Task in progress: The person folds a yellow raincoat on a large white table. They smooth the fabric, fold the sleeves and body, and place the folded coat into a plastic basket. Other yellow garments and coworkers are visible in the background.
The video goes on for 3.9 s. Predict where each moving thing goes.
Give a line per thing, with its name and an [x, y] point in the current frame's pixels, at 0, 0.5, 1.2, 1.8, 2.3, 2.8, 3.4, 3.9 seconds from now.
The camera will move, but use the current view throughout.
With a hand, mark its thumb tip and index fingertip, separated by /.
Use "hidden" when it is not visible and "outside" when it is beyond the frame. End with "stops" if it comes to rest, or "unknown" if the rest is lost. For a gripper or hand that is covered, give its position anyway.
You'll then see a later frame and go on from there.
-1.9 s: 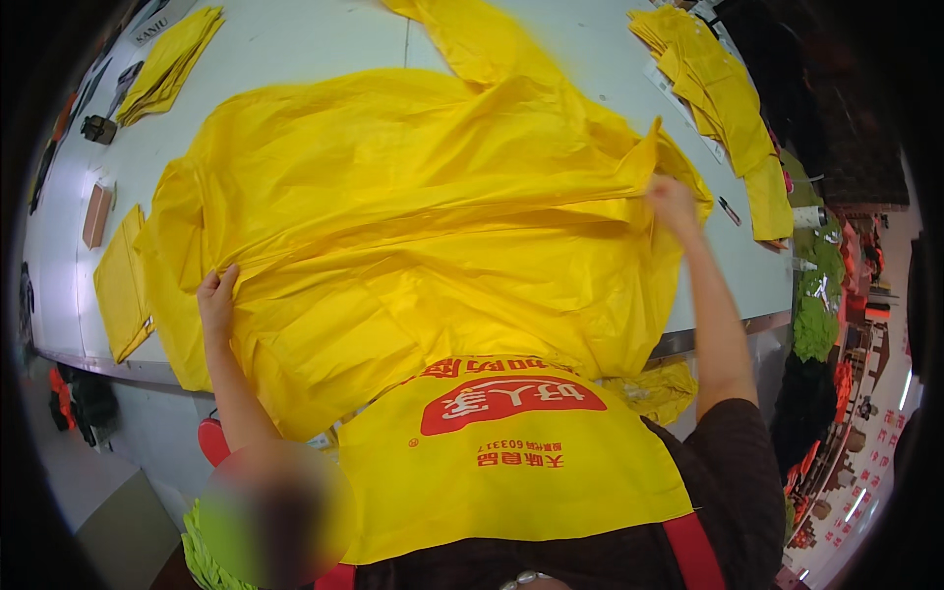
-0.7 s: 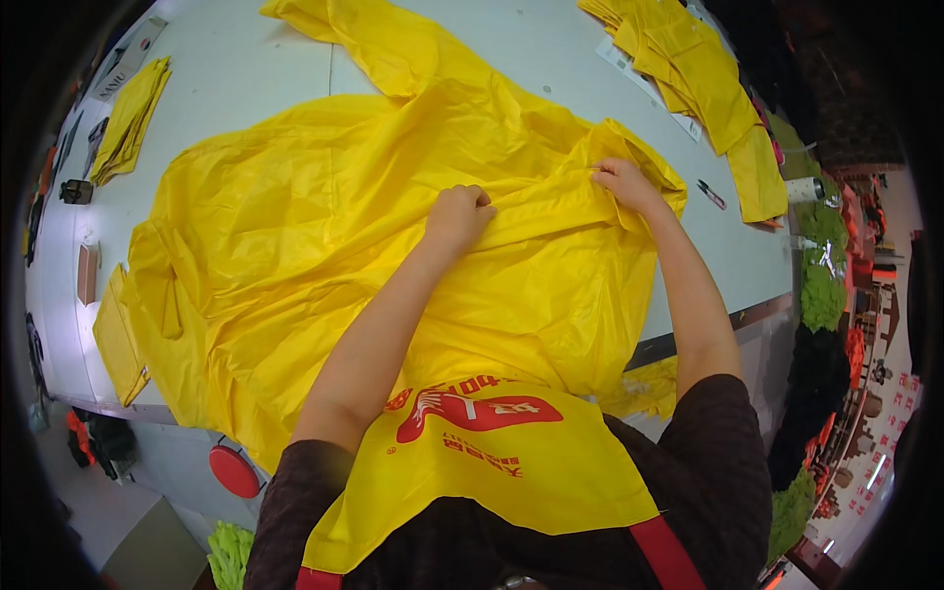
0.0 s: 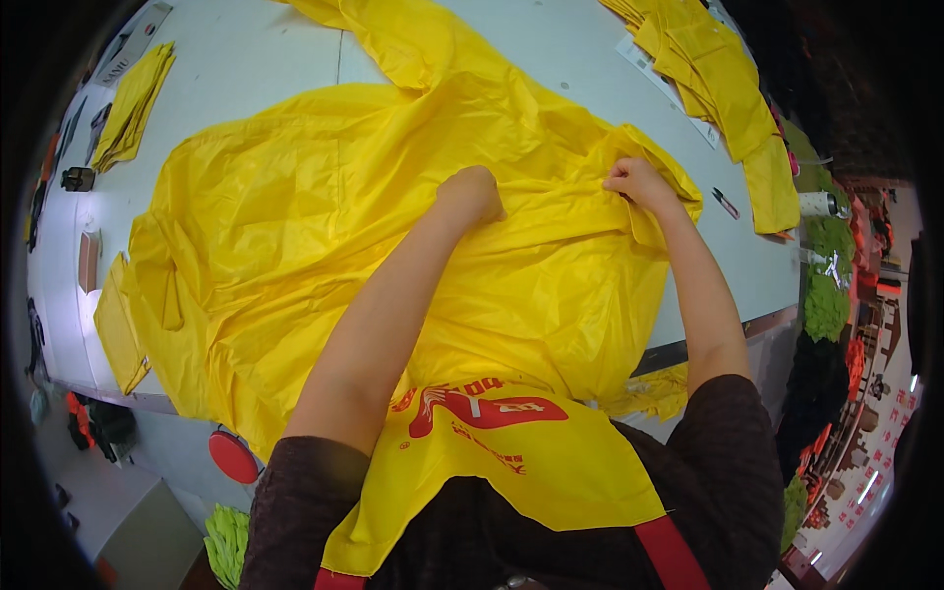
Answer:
large yellow raincoat: [401, 233] [370, 252] [327, 267] [321, 260] [325, 264] [368, 234] [361, 247] [346, 262]
left hand: [497, 213]/[485, 202] [473, 237]/[457, 230] [272, 296]/[271, 287] [279, 285]/[276, 281] [281, 282]/[274, 282] [332, 242]/[320, 231] [114, 298]/[113, 297] [222, 352]/[234, 337]
right hand: [606, 185]/[616, 186] [574, 186]/[581, 177] [397, 254]/[397, 248] [396, 251]/[399, 243] [398, 240]/[407, 233] [518, 224]/[522, 185] [540, 221]/[545, 185] [368, 228]/[357, 207]

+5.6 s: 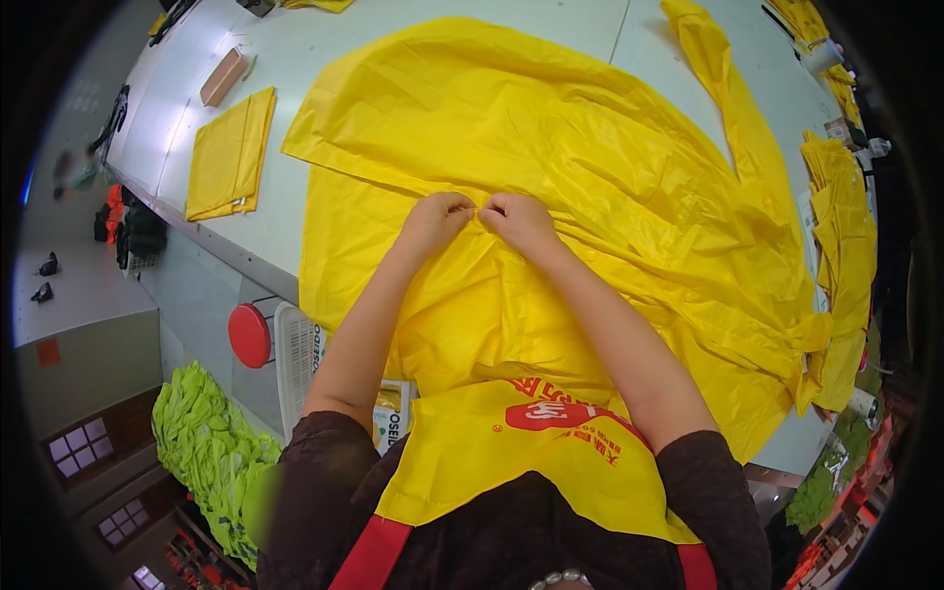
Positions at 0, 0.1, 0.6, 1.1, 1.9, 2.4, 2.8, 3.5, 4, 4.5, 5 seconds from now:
large yellow raincoat: [568, 221] [565, 220] [566, 210] [654, 281] [561, 285] [465, 346] [364, 381] [566, 137] [604, 165] [595, 153] [553, 148]
left hand: [469, 214]/[467, 208] [468, 215]/[466, 211] [469, 211]/[459, 211] [453, 190]/[446, 184] [475, 354]/[490, 323] [217, 441]/[214, 418] [114, 372]/[113, 364] [667, 224]/[686, 207] [343, 201]/[353, 195] [258, 106]/[251, 98] [299, 117]/[312, 104]
right hand: [483, 214]/[490, 216] [480, 215]/[491, 217] [483, 213]/[500, 209] [752, 409]/[768, 417] [696, 435]/[696, 416] [671, 268]/[674, 226] [568, 553]/[514, 539] [748, 412]/[733, 394] [686, 436]/[708, 425] [720, 465]/[733, 456] [707, 351]/[715, 315]

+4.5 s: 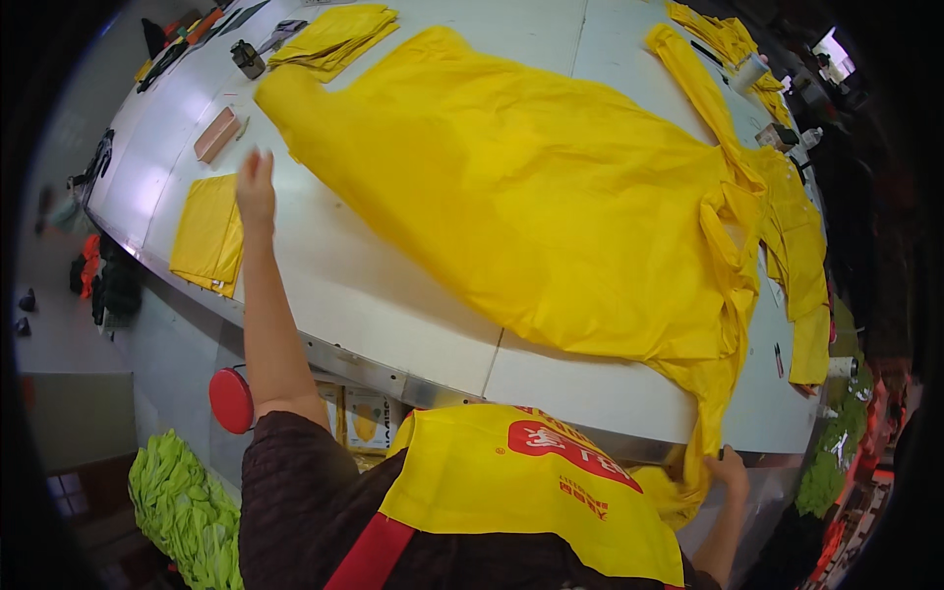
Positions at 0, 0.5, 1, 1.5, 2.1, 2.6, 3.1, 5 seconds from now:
large yellow raincoat: [553, 206] [520, 201] [515, 194] [510, 223] [520, 198] [513, 237] [554, 246] [528, 120]
left hand: [271, 159]/[262, 152] [297, 178]/[307, 168] [277, 158]/[282, 154] [279, 231]/[282, 217] [243, 116]/[246, 104] [273, 288]/[268, 282] [272, 309]/[255, 302] outside
right hand: [714, 457]/[725, 447] [676, 357]/[677, 324] [712, 349]/[713, 324] [701, 364]/[700, 346] [718, 340]/[720, 345] [691, 384]/[709, 359] [693, 414]/[696, 404] [761, 191]/[763, 198]

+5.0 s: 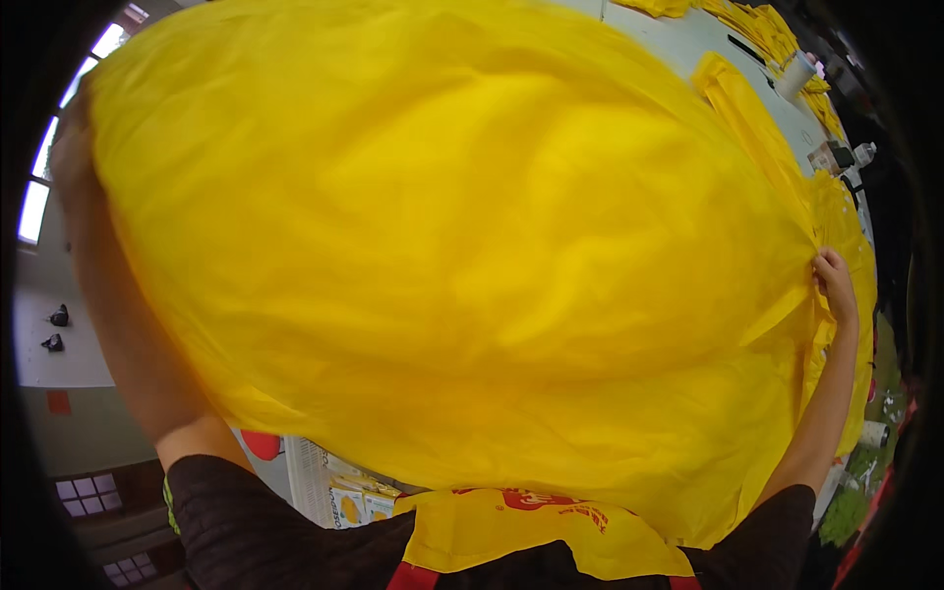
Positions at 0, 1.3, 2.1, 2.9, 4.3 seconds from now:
large yellow raincoat: [472, 265] [590, 289] [525, 278] [500, 244] [543, 297]
right hand: [816, 255]/[818, 265] [792, 219]/[809, 207] [701, 288]/[720, 263] [749, 221]/[749, 217] [749, 273]/[769, 260]

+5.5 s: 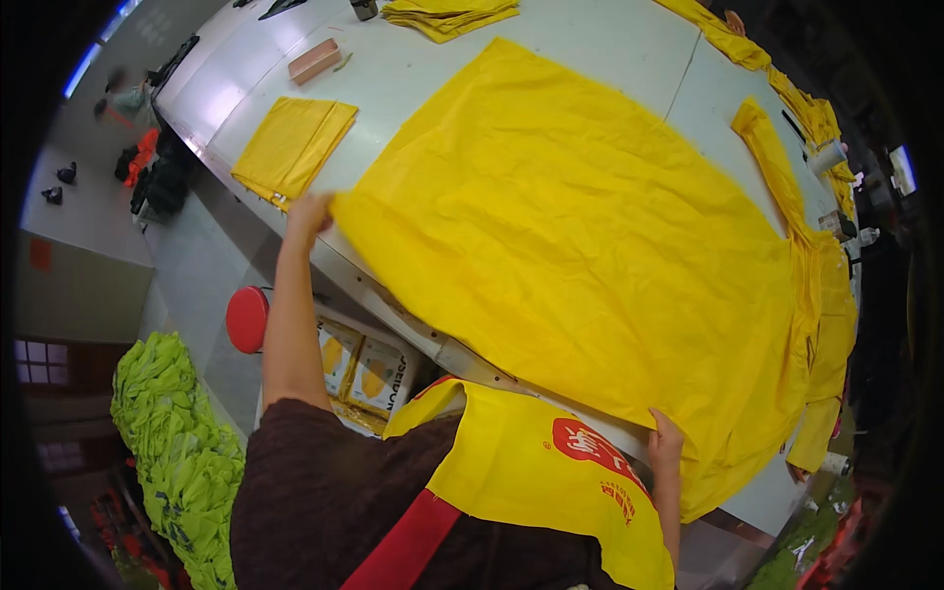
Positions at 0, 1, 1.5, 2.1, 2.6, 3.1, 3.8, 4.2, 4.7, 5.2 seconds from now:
large yellow raincoat: [590, 265] [596, 253] [645, 212] [652, 204] [584, 234] [585, 260] [663, 312] [657, 309] [670, 314] [700, 311]
left hand: [331, 201]/[325, 208] [364, 137]/[370, 137] [543, 125]/[543, 117] [513, 145]/[510, 142] [332, 207]/[355, 192] [315, 230]/[309, 224] [543, 235]/[544, 195] [419, 228]/[391, 209] [535, 223]/[514, 191] [522, 214]/[498, 186]
right hand: [657, 429]/[655, 409] [592, 400]/[621, 354] [725, 168]/[705, 150] [728, 114]/[704, 100] [412, 284]/[413, 217] [577, 381]/[607, 352] [652, 426]/[650, 416] [713, 492]/[704, 491] [788, 406]/[795, 421] [810, 397]/[819, 409]

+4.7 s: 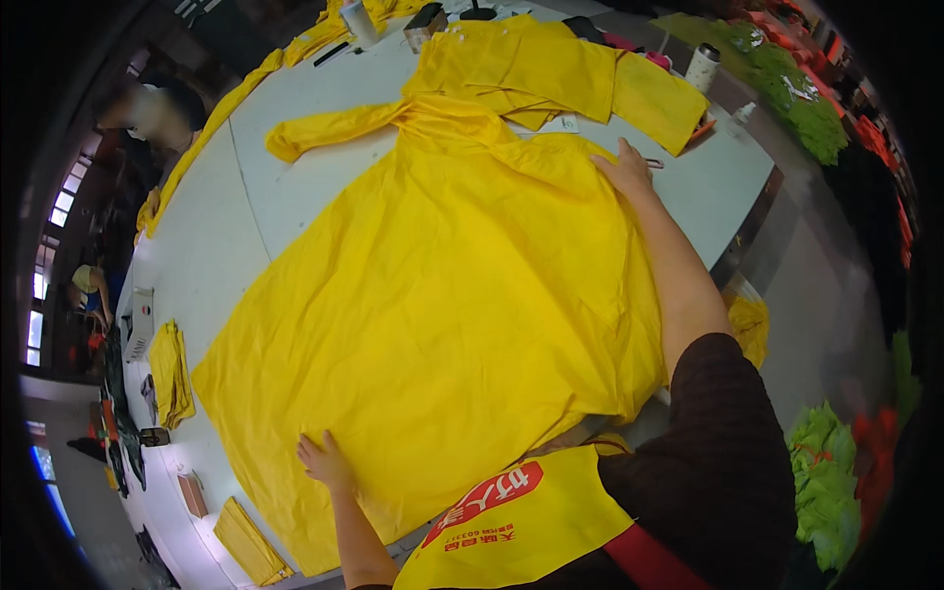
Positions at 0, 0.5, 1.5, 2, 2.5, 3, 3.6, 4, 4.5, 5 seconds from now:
large yellow raincoat: [435, 324] [441, 285] [427, 326] [387, 341] [404, 359] [420, 351] [430, 348] [424, 353] [392, 385] [384, 389]
left hand: [326, 434]/[301, 438] [318, 441]/[297, 446] [620, 394]/[627, 352] [610, 401]/[619, 357] [331, 499]/[319, 503] [373, 484]/[371, 481] [371, 514]/[372, 509] [352, 499]/[351, 496] [330, 501]/[332, 482] [320, 483]/[316, 477]
right hand: [596, 158]/[622, 143] [597, 114]/[617, 98] [656, 378]/[630, 377] [574, 388]/[575, 361] [621, 360]/[605, 348] [604, 377]/[584, 354] [633, 223]/[632, 216] [571, 285]/[568, 251] [549, 388]/[532, 341] [546, 417]/[521, 375]

